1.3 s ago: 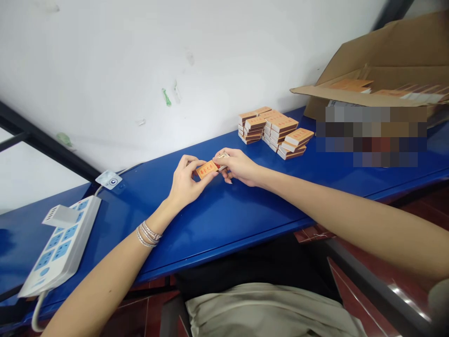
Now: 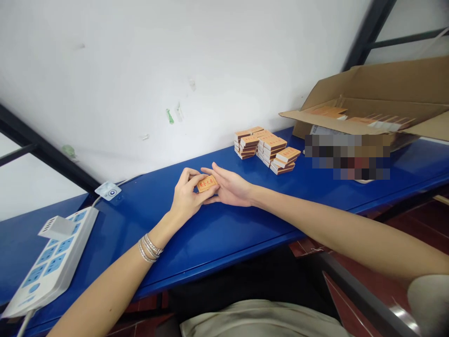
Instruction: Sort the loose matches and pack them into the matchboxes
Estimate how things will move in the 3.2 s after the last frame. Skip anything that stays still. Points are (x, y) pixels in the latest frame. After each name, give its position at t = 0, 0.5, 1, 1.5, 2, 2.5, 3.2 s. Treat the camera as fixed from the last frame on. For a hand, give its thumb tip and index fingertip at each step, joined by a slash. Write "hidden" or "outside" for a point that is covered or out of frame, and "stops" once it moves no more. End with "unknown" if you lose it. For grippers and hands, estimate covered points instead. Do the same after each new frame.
orange matchbox: (206, 183) (206, 181) (286, 144) (285, 149) (280, 148) (279, 148) (283, 149)
right hand: (210, 164)/(197, 170) (206, 171)/(205, 166) (291, 135)/(290, 138) (274, 158)/(292, 127) (269, 155)/(289, 132) (269, 158)/(285, 130) (274, 162)/(298, 126)

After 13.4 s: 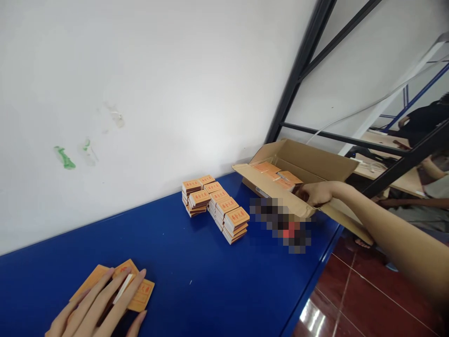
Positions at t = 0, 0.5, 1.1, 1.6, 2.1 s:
handful of orange matchboxes: hidden hidden (123, 281) (92, 293) outside
handful of orange matchboxes: hidden hidden (305, 160) (126, 267) (122, 264)

